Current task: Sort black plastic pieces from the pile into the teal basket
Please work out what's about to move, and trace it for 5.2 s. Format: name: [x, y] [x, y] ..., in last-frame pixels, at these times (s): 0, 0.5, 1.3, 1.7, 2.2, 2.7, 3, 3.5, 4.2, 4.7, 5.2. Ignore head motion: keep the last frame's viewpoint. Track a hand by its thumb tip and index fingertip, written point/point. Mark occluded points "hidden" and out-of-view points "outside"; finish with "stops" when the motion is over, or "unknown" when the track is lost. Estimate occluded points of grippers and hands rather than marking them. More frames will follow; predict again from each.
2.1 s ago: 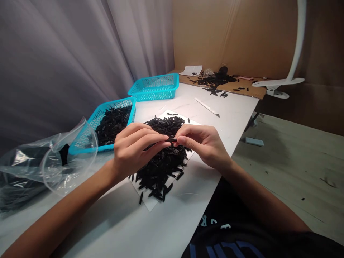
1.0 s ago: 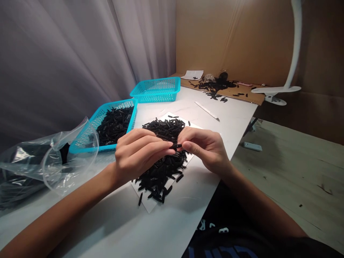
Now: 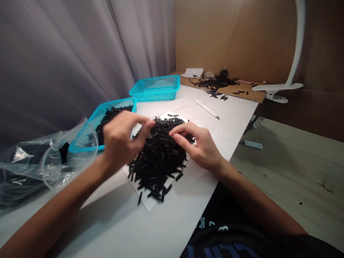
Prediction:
small black plastic piece: hidden hidden [168, 137] [169, 136] [170, 136] [167, 136] [167, 137] [166, 138] [198, 84] hidden hidden
left hand: [150, 121]/[147, 126] [156, 141]/[156, 134] [168, 138]/[164, 137] [166, 136]/[164, 138] [165, 136]/[163, 139] [166, 133]/[163, 141] [166, 134]/[163, 142] [167, 134]/[162, 142] [164, 129]/[162, 138] [166, 133]/[163, 133] [168, 135]/[166, 135]
right hand: [173, 138]/[170, 137] [173, 138]/[171, 141] [171, 138]/[168, 138] [173, 136]/[171, 136] [174, 137]/[170, 138] [170, 137]/[168, 139] [169, 138]/[168, 139] [168, 142]/[166, 144] [195, 76]/[195, 88] [165, 135]/[164, 131] [169, 138]/[170, 132]

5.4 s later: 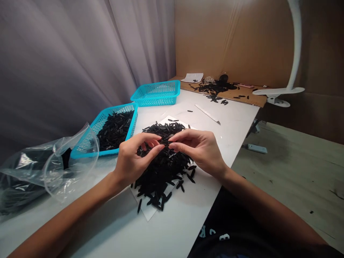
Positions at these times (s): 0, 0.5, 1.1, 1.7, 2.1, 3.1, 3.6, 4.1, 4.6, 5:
small black plastic piece: [166, 143] [160, 173] [157, 174] [157, 174] hidden hidden hidden hidden hidden hidden
left hand: [161, 146]/[158, 143] [158, 177]/[157, 170] [154, 177]/[154, 172] [156, 177]/[155, 175] [111, 147]/[111, 147] [153, 183]/[148, 181] [147, 179]/[144, 181] [148, 179]/[146, 178] [132, 166]/[131, 162] [142, 175]/[141, 171]
right hand: [168, 147]/[170, 141] [162, 172]/[162, 171] [161, 174]/[160, 175] [161, 172]/[158, 174] [164, 166]/[157, 166] [153, 171]/[152, 165] [153, 178]/[153, 170] [154, 176]/[154, 177] [156, 171]/[153, 164] [159, 169]/[156, 166]

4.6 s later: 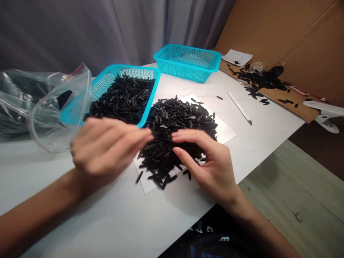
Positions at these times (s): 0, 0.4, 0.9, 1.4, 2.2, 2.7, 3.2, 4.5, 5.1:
small black plastic piece: hidden hidden [165, 154] [167, 152] [167, 150] [167, 151] [168, 155] [168, 162] [171, 158]
left hand: [144, 135]/[145, 130] [151, 148]/[151, 144] [159, 156]/[162, 154] [163, 159]/[164, 151] [161, 153]/[159, 151] [162, 155]/[160, 151] [161, 157]/[160, 157] [163, 160]/[171, 158] [165, 160]/[165, 164]
right hand: [172, 150]/[171, 142] [171, 148]/[168, 143] [168, 155]/[165, 148] [172, 153]/[170, 152] [174, 151]/[173, 152] [174, 153]/[172, 155] [173, 155]/[169, 156] [172, 161]/[169, 164] [175, 155]/[171, 156]

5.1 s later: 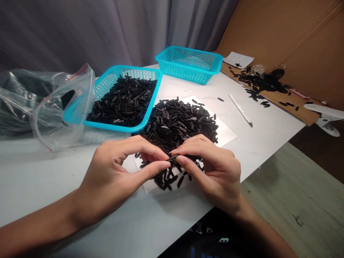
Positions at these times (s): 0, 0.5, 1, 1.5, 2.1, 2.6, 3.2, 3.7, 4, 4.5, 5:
small black plastic piece: [173, 158] [167, 150] hidden hidden hidden hidden hidden hidden hidden hidden hidden
small black plastic piece: hidden hidden hidden hidden [164, 149] [165, 152] [164, 153] [182, 137] [198, 125] hidden [141, 93]
left hand: [167, 160]/[166, 164] [162, 151]/[161, 153] [162, 155]/[162, 154] [165, 160]/[165, 147] [158, 151]/[161, 151] [158, 154]/[162, 153] [160, 156]/[159, 153] [160, 153]/[161, 149] [160, 154]/[162, 151] [160, 154]/[162, 147] [160, 154]/[164, 151]
right hand: [177, 156]/[172, 156] [170, 150]/[167, 145] [235, 92]/[250, 64] [174, 146]/[171, 145] [169, 151]/[168, 149] [170, 152]/[167, 154] [169, 154]/[168, 155] [187, 138]/[188, 140] [201, 129]/[207, 131] unknown

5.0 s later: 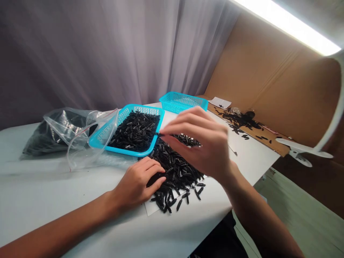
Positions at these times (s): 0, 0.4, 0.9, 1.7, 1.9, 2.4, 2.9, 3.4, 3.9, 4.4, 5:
small black plastic piece: hidden hidden hidden [164, 169] [165, 170] [172, 159] [179, 145] [182, 144] [183, 153] [187, 105] hidden
left hand: [162, 176]/[165, 173] [159, 170]/[162, 170] [161, 171]/[163, 167] [160, 171]/[163, 168] [159, 170]/[161, 170] [161, 172]/[161, 171] [163, 175]/[162, 173] [162, 175]/[162, 173] [163, 175]/[162, 173] [157, 168]/[163, 168] [155, 165]/[159, 165]
right hand: [162, 130]/[159, 134] [161, 151]/[158, 149] [170, 175]/[166, 172] [166, 169]/[168, 172] [165, 172]/[166, 170] [172, 160]/[173, 159] [179, 146]/[181, 147] [180, 148]/[183, 146] [180, 156]/[180, 159] [181, 110]/[176, 113] [164, 170]/[162, 167]

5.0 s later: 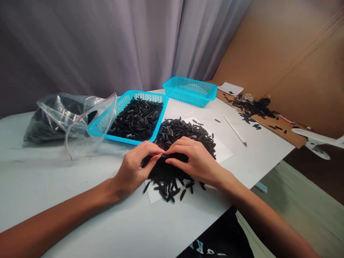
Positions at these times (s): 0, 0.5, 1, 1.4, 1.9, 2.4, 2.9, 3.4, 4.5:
small black plastic piece: [163, 156] [168, 151] [195, 150] [205, 143] [209, 141] [205, 138] [204, 136] hidden hidden
left hand: [158, 155]/[163, 155] [163, 161]/[166, 150] [161, 160]/[166, 161] [160, 160]/[166, 161] [162, 161]/[166, 162] [162, 161]/[166, 163] [161, 162]/[166, 163] [159, 157]/[164, 158] [159, 157]/[161, 157]
right hand: [167, 160]/[165, 157] [173, 152]/[172, 152] [192, 152]/[196, 148] [200, 145]/[209, 140] [203, 142]/[212, 139] [208, 136]/[211, 139] [205, 134]/[208, 141] [155, 115]/[153, 114] [171, 156]/[169, 158]

